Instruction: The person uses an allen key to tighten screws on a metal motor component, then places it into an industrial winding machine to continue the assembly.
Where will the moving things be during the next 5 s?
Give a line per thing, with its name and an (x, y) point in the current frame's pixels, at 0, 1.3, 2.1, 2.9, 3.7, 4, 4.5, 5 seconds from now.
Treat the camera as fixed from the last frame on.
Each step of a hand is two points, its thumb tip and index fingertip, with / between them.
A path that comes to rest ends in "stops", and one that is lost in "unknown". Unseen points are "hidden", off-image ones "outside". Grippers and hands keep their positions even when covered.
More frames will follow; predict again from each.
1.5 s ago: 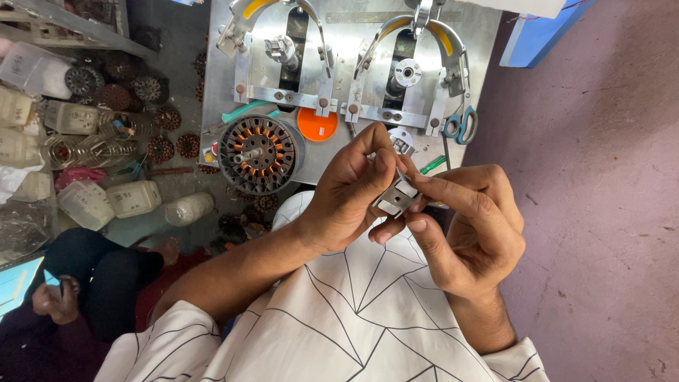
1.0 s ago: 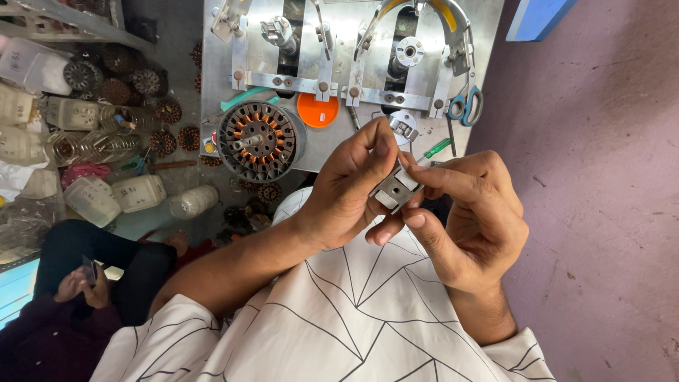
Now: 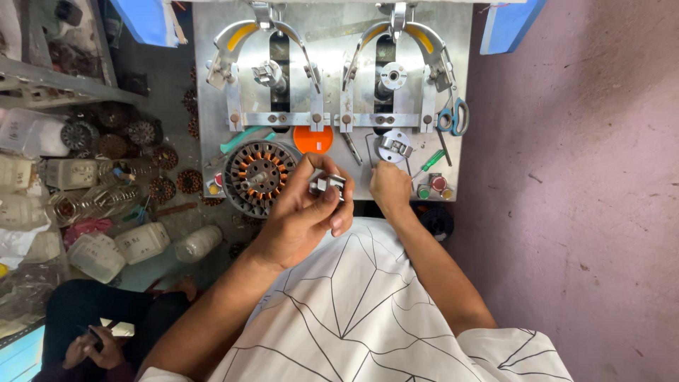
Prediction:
small slotted metal block: (328, 185) (323, 201) (334, 207) (367, 242) (422, 241) (425, 229) (432, 222) (550, 208)
thin allen key: (369, 149) (346, 233) (352, 234) hidden (478, 285) (478, 276) (478, 251) outside
left hand: (330, 192)/(333, 177) (296, 158)/(342, 190) (312, 165)/(342, 193) (385, 209)/(375, 237) (423, 211)/(434, 240) (424, 200)/(438, 225) (435, 192)/(446, 219) (554, 146)/(571, 214)
right hand: (373, 169)/(380, 171) (344, 268)/(346, 269) (350, 252)/(353, 221) (413, 280)/(386, 249) (485, 287)/(495, 285) (483, 276)/(495, 274) (496, 256)/(513, 253) outside

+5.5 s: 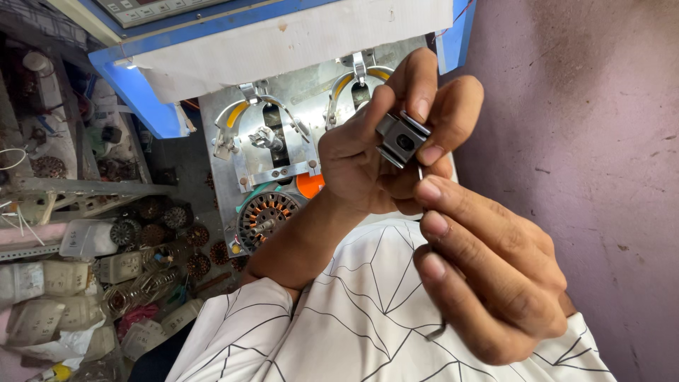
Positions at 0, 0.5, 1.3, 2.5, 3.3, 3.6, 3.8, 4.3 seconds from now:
small slotted metal block: (402, 139) (375, 156) (393, 209) (401, 219) (406, 209) stops
thin allen key: (430, 255) (455, 191) (447, 226) (471, 216) (445, 204) (457, 234) stops
left hand: (373, 91)/(413, 123) (364, 134)/(379, 151) (376, 194)/(392, 197) (383, 204)/(405, 201) (391, 193)/(409, 177) (385, 186)/(406, 173) (381, 185)/(406, 167) (389, 189)/(410, 172)
right hand: (422, 262)/(452, 261) (448, 180)/(450, 178) (448, 219)/(436, 212) (435, 233)/(452, 220) (416, 215)/(422, 197) stops

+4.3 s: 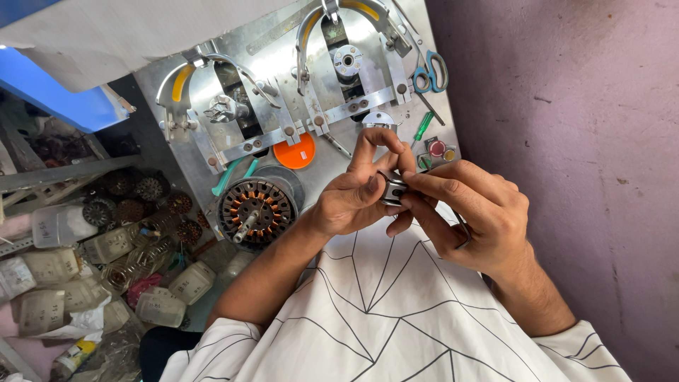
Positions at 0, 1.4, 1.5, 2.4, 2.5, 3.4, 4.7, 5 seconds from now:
small slotted metal block: (393, 189) (389, 187) (389, 186) (387, 182) (385, 180) (385, 144) (381, 161) (380, 158)
thin allen key: (459, 221) (476, 209) (469, 213) (411, 236) (416, 224) (453, 114) (400, 151) (398, 151)
left hand: (372, 174)/(397, 144) (366, 170)/(395, 138) (367, 170)/(394, 137) (363, 168)/(390, 134) (363, 157)/(397, 130) (366, 111)/(389, 144) (374, 127)/(379, 147) (367, 118)/(379, 143)
right hand: (406, 192)/(412, 175) (441, 194)/(445, 200) (434, 192)/(445, 199) (402, 217)/(401, 217) (408, 199)/(409, 198) (448, 131)/(466, 96) (413, 160)/(398, 159) (413, 161)/(398, 158)

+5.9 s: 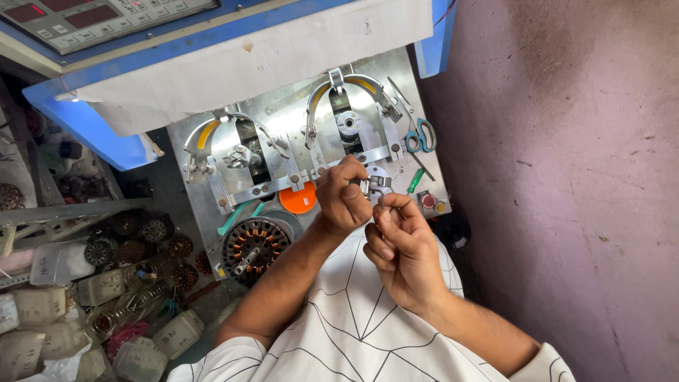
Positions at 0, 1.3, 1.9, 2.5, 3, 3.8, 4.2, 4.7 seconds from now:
small slotted metal block: (364, 188) (331, 223) (321, 214) stops
thin allen key: (380, 204) (337, 214) stops
round flanged metal hub: (376, 183) (376, 183) (376, 183) (397, 184) (390, 180) (342, 200) (335, 202) (350, 214)
silver allen key: hidden (403, 192) (403, 192) (412, 189) (444, 181) (352, 220) (336, 218) (360, 232)
left hand: (354, 186)/(359, 173) (340, 221)/(328, 210) (349, 215)/(333, 206) (399, 194)/(398, 182) (383, 177)/(386, 172) (322, 210)/(324, 191) (312, 198)/(331, 190) (335, 209)/(351, 205)
right hand: (386, 216)/(384, 204) (460, 339)/(477, 330) (420, 202)/(427, 198) (415, 181)/(419, 183) (447, 190)/(439, 175) (350, 224)/(347, 219) (340, 226)/(340, 224) (357, 230)/(363, 237)

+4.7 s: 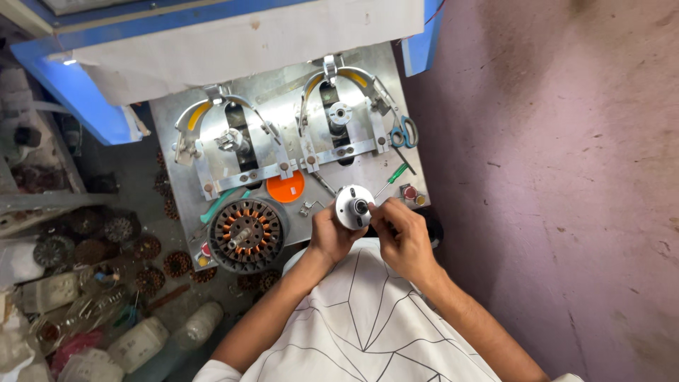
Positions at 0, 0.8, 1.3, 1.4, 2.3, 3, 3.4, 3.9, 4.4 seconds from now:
round flanged metal hub: (354, 207) (372, 217) (361, 212) (361, 212) (362, 212) (368, 209) (368, 210) (361, 209) (345, 207)
silver allen key: (377, 215) (428, 208) (387, 216) (384, 220) (378, 207) (396, 209) (402, 200) (357, 267) (307, 342)
left hand: (341, 200)/(358, 196) (363, 198)/(380, 214) (340, 193)/(360, 199) (341, 194)/(366, 205) (342, 190)/(368, 218) (345, 196)/(370, 198) (347, 197)/(370, 197) (346, 196)/(360, 198) (328, 192)/(346, 197)
right hand: (372, 214)/(378, 220) (428, 207)/(436, 199) (387, 225)/(386, 222) (392, 225)/(378, 223) (378, 230)/(383, 197) (386, 218)/(402, 199) (396, 209)/(389, 207) (350, 296)/(344, 296) (327, 329)/(324, 332)

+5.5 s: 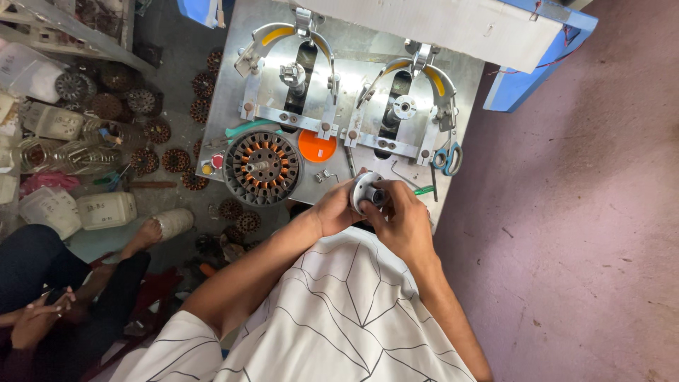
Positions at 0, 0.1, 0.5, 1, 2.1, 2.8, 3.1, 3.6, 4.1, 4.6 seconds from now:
small slotted metal block: (321, 175) (321, 175) (321, 175) (321, 175) (321, 175) (343, 178) (352, 179) (394, 190) (373, 210) (365, 202)
round flanged metal hub: (368, 194) (367, 194) (374, 186) (387, 185) (370, 182) (392, 187) stops
small slotted metal block: hidden hidden hidden (360, 180) (353, 215) (330, 215) (326, 197) (329, 184) stops
left hand: (359, 171)/(378, 184) (361, 172)/(378, 185) (368, 163)/(389, 173) (361, 163)/(371, 176) (352, 198)/(359, 212) (327, 199)/(330, 205) (339, 197)/(332, 196) (334, 193)/(328, 178) (370, 213)/(373, 198) (357, 183)/(363, 207)
right hand: (363, 208)/(378, 186) (363, 203)/(374, 185) (385, 196)/(392, 179) (409, 196)/(415, 183) (380, 192)/(379, 178) (339, 186)/(331, 174) (348, 189)/(351, 174) (385, 200)/(389, 182) (376, 216)/(376, 199) (377, 206)/(398, 195)

